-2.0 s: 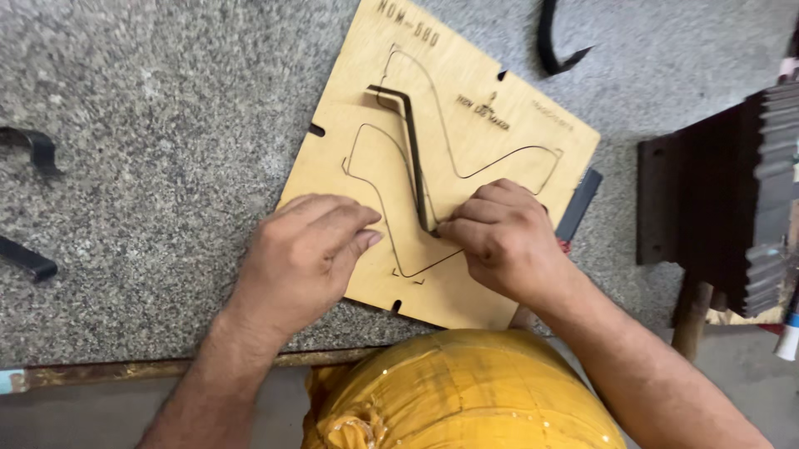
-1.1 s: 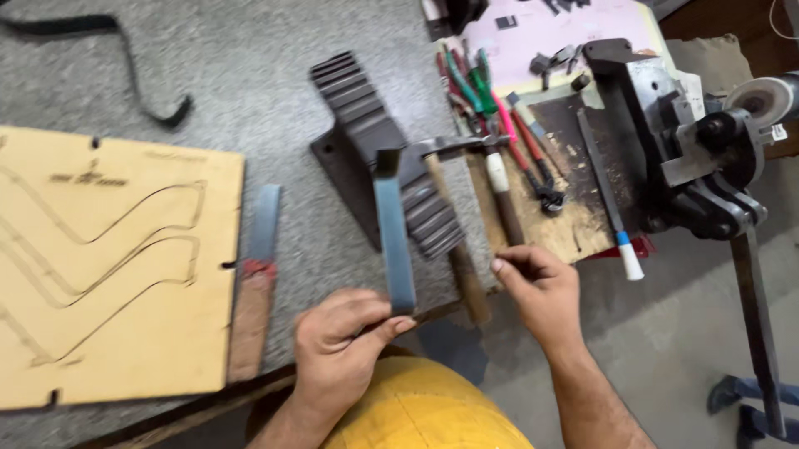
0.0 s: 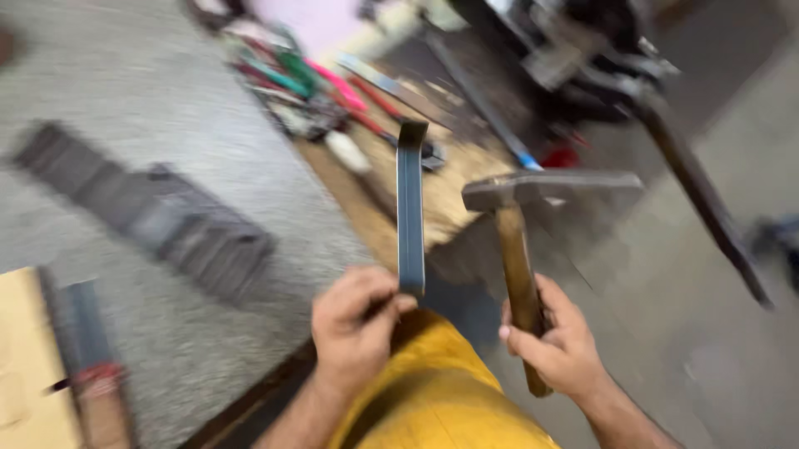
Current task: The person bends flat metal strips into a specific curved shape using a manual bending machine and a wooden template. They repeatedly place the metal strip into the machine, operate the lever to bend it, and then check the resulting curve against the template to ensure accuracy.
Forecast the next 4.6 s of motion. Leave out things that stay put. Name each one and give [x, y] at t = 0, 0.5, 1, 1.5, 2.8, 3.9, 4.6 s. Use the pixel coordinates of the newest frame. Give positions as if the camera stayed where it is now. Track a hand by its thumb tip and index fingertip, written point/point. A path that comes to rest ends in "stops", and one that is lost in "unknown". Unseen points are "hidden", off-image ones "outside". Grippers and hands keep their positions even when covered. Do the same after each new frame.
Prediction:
bent flat steel strip: [412, 287] [559, 212] [554, 211] [561, 210] [562, 207] [94, 348] outside
wooden-handled hammer: [517, 268] [634, 306] [605, 275] [614, 267] [605, 255] [447, 272] [273, 344]
left hand: [406, 296]/[394, 287] [555, 217]/[552, 211] [550, 213]/[543, 204] [557, 213]/[550, 203] [558, 210]/[550, 201] [146, 349]/[128, 354] outside
right hand: [502, 330]/[507, 294] [593, 345]/[617, 321] [589, 316]/[626, 278] [596, 303]/[639, 263] [592, 297]/[628, 256] [469, 316]/[455, 258] [343, 286]/[353, 262]

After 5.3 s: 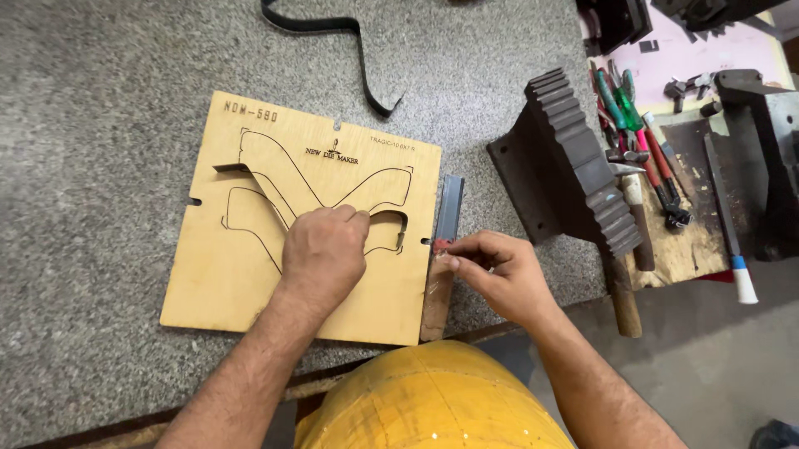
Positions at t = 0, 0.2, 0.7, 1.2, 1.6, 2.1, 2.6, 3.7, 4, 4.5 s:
bent flat steel strip: [295, 224] [292, 226] [294, 241] [368, 222] [320, 272] [319, 266] [326, 263] [317, 271] [312, 269] [310, 267]
left hand: [354, 234]/[358, 233] [356, 234]/[361, 228] [359, 242]/[366, 229] [356, 257]/[356, 211] [321, 281]/[285, 235] [321, 268]/[307, 243] [309, 275]/[318, 270] [229, 220]/[215, 179] [230, 197]/[238, 174] [226, 204]/[231, 177]
right hand: [451, 263]/[448, 252] [445, 253]/[440, 242] [423, 229]/[424, 219] [405, 220]/[403, 210] [400, 222]/[393, 212] [402, 225]/[391, 215] [400, 225]/[387, 213] [357, 258]/[333, 261] stops

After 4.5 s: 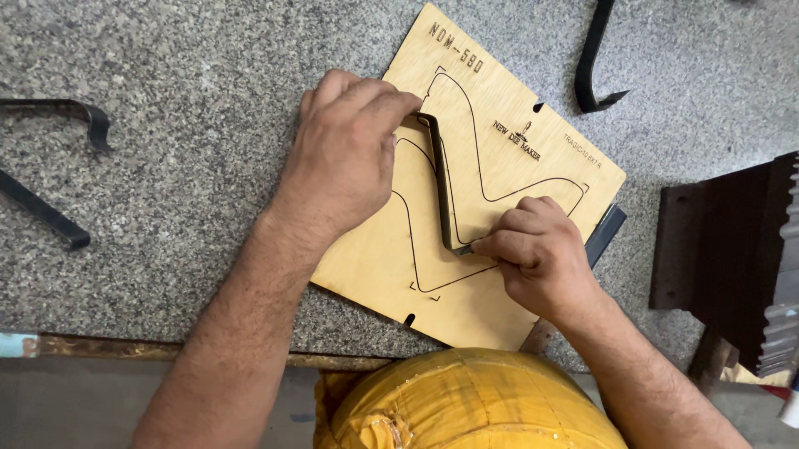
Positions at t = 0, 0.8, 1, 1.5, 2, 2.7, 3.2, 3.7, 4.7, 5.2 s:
bent flat steel strip: [452, 249] [452, 247] [454, 250] [565, 265] outside [787, 271] [779, 277] stops
left hand: [385, 130]/[410, 100] [455, 226]/[438, 209] [454, 227]/[440, 212] [557, 245]/[557, 226] outside [783, 270]/[776, 268] [774, 274]/[767, 275] [777, 276]/[779, 275] [777, 270]/[781, 275] [780, 262]/[778, 274]
right hand: [500, 256]/[479, 249] [494, 261]/[474, 250] [493, 261]/[475, 251] [568, 343]/[570, 317] outside outside outside outside outside outside

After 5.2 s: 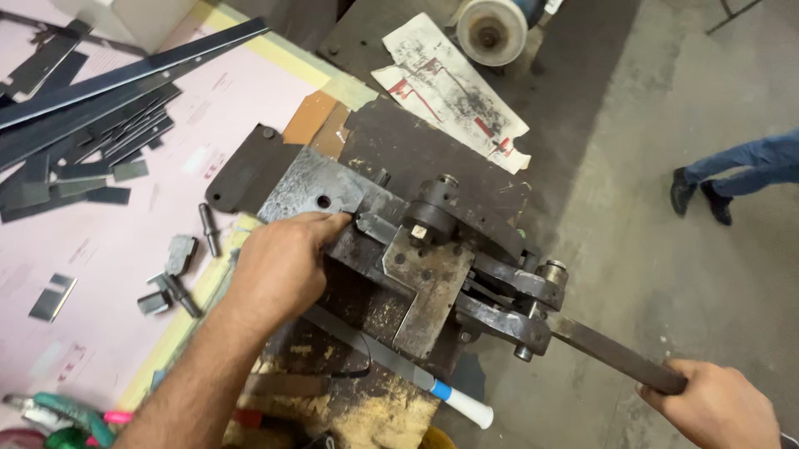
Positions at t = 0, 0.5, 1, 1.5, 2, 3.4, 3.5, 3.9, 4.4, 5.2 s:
bent flat steel strip: [351, 221] [348, 224] [350, 224] [352, 218] [360, 202] outside outside outside outside outside
long steel lever of the bending machine: [662, 378] [651, 369] [644, 360] [636, 354] [633, 347] [613, 378] [622, 374] hidden hidden hidden
left hand: [298, 249]/[348, 213] [286, 263]/[346, 218] [280, 263]/[350, 216] [283, 264]/[349, 219] [283, 252]/[359, 209] outside outside outside outside outside
right hand: [631, 375]/[647, 371] [632, 382]/[643, 375] [637, 382]/[647, 375] [632, 384]/[645, 378] [623, 368]/[635, 362] [593, 346]/[624, 319] [561, 351]/[578, 329] outside outside outside

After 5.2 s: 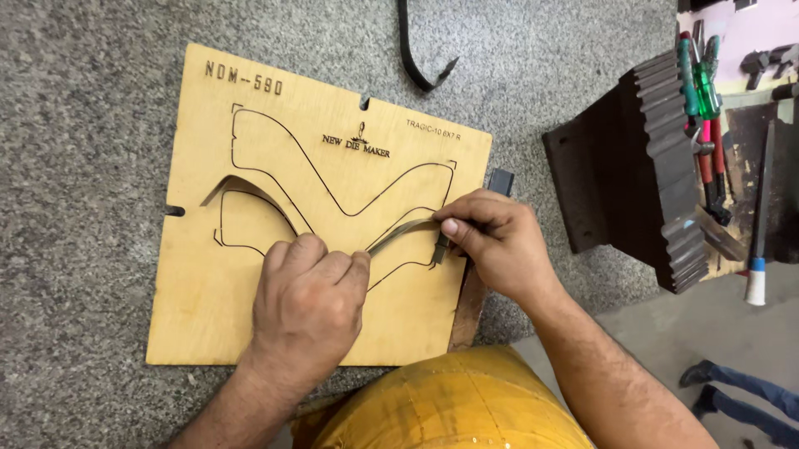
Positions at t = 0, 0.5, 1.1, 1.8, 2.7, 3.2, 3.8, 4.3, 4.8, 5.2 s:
bent flat steel strip: [371, 251] [371, 250] [357, 267] [335, 285] [345, 282] [508, 297] outside [770, 155] [760, 159] [763, 162]
long steel lever of the bending machine: hidden hidden hidden hidden hidden hidden outside [755, 353] [751, 366] [756, 367]
left hand: [359, 270]/[364, 253] [353, 282]/[361, 253] [348, 297]/[349, 235] [220, 216]/[215, 199] [327, 252]/[298, 229] [518, 221]/[516, 198] outside [770, 155]/[764, 155] [755, 158]/[757, 155] [752, 156]/[760, 158]
right hand: [446, 223]/[438, 216] [445, 224]/[440, 215] [413, 244]/[389, 240] [414, 245]/[386, 246] [416, 256]/[385, 252] [641, 409]/[670, 374] [771, 346]/outside [735, 353]/[740, 365] [730, 362]/[733, 377] [733, 362]/[733, 372]

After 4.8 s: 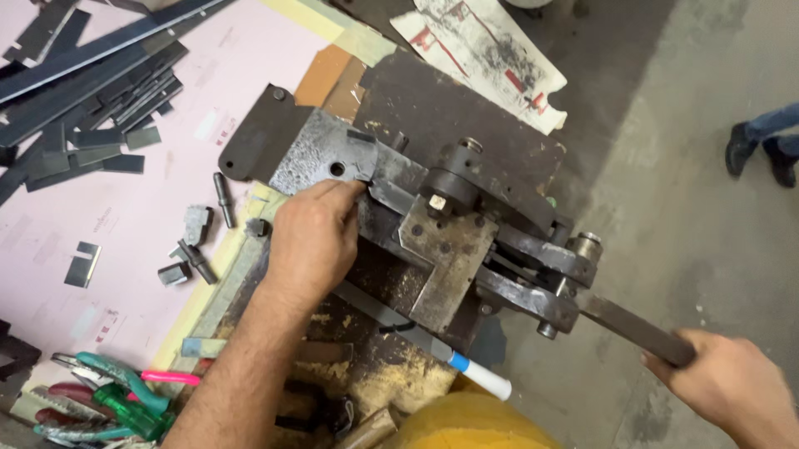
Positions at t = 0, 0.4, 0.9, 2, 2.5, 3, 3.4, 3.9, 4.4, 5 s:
bent flat steel strip: [368, 188] [375, 190] [377, 200] [318, 358] outside outside outside outside outside outside
long steel lever of the bending machine: [674, 350] [678, 353] [676, 360] [650, 366] hidden hidden hidden hidden hidden hidden
left hand: [352, 205]/[359, 189] [340, 216]/[363, 191] [329, 216]/[372, 186] [291, 398]/[321, 356] outside outside outside outside outside outside
right hand: [644, 356]/[671, 363] [643, 359]/[664, 359] [641, 358]/[658, 355] [600, 356]/[628, 317] outside outside outside outside outside outside

